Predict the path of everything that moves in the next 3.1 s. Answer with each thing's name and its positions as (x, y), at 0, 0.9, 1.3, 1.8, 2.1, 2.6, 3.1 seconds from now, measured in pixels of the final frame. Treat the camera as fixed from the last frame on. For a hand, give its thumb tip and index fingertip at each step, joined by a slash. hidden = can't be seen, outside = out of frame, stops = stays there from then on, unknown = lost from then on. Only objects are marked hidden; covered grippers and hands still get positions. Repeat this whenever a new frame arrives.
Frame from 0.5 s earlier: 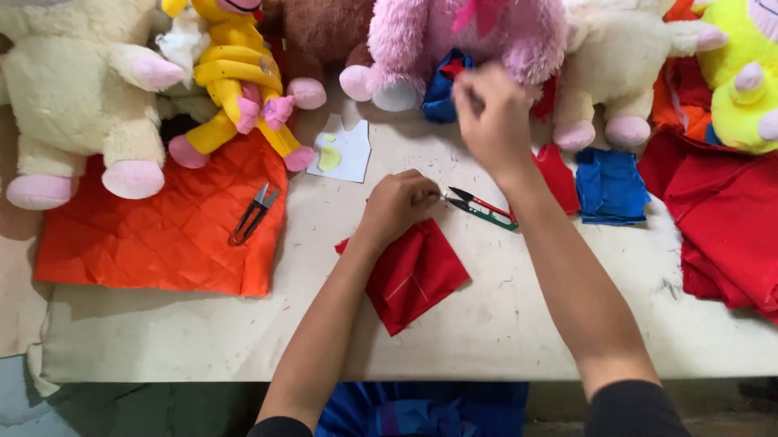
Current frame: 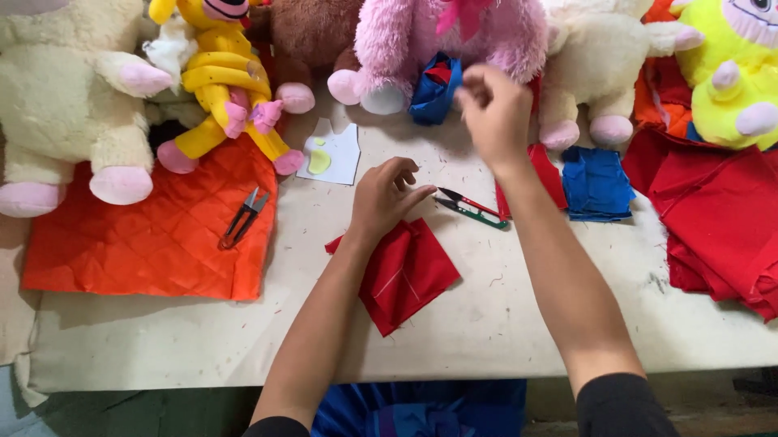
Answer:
red fabric strip with chalk lines: (402, 274) (395, 265) (395, 235) (377, 238) (374, 229) (390, 202) (401, 218)
left hand: (436, 192)/(415, 175) (380, 237)/(380, 210) (358, 118)/(356, 109) (400, 197)/(366, 198) (373, 265)/(361, 270) (389, 206)/(381, 202) (416, 244)/(403, 208)
right hand: (458, 91)/(459, 81) (434, 153)/(423, 148) (435, 270)/(434, 268) (406, 249)/(414, 240) (410, 232)/(414, 233) (467, 188)/(477, 179) (458, 203)/(461, 193)

